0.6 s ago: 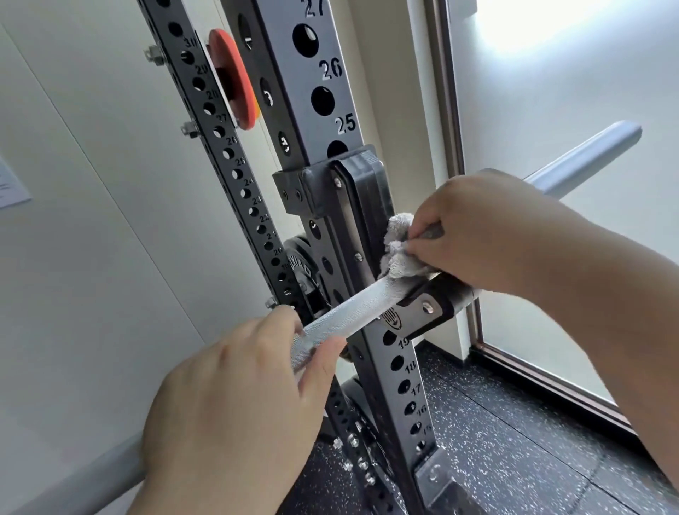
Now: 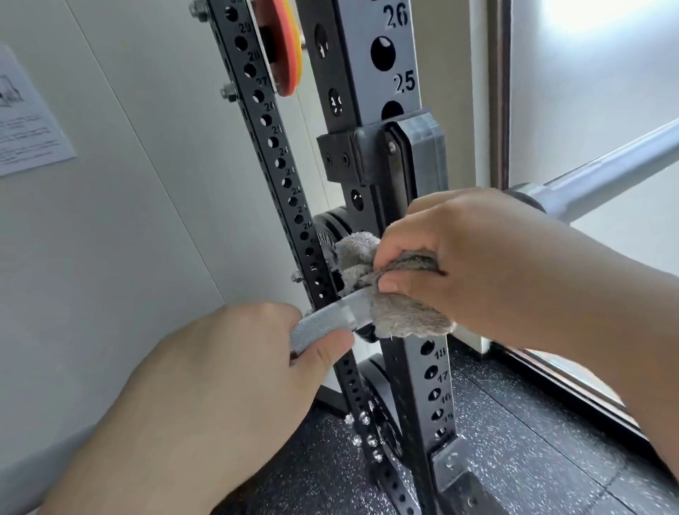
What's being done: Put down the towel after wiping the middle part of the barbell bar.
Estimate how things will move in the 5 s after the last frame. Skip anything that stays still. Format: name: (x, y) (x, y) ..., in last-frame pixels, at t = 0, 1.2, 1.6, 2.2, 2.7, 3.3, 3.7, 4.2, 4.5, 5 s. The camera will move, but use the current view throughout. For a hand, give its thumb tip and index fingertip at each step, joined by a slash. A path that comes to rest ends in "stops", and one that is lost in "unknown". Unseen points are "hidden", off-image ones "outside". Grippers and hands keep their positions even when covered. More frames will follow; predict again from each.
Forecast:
gray towel: (390, 287) (381, 293) (511, 197) (448, 237) (380, 282) (337, 337) outside outside outside outside
left hand: (355, 329)/(275, 352) (357, 321)/(271, 366) (350, 368)/(294, 360) (370, 303)/(284, 352) (352, 327)/(283, 359) (319, 382)/(279, 344) outside/(231, 482) outside outside unknown
right hand: (371, 272)/(370, 270) (424, 299)/(417, 304) (523, 160)/(511, 166) (459, 229)/(459, 250) (375, 264)/(377, 271) (408, 374)/(340, 314) (291, 512)/(263, 483) outside outside unknown

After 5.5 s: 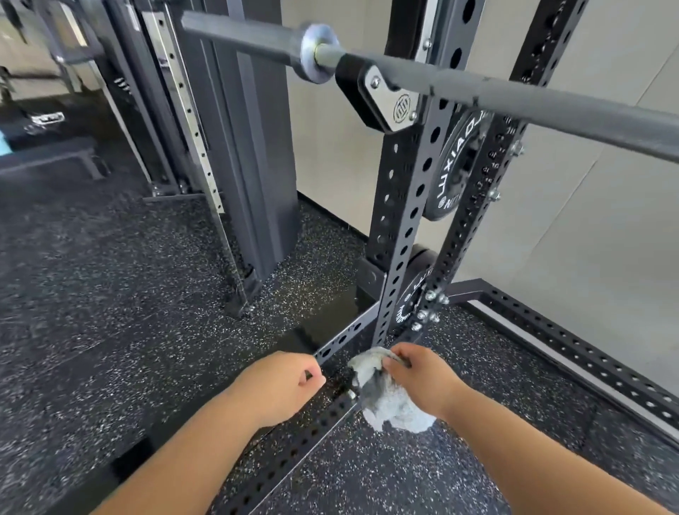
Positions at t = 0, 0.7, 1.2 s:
gray towel: (386, 395) (354, 303) (350, 305)
left hand: (322, 374)/(318, 383) (331, 300)/(326, 307) (332, 314)/(327, 322)
right hand: (385, 358)/(391, 374) (364, 288)/(367, 267) (376, 319)/(361, 283)

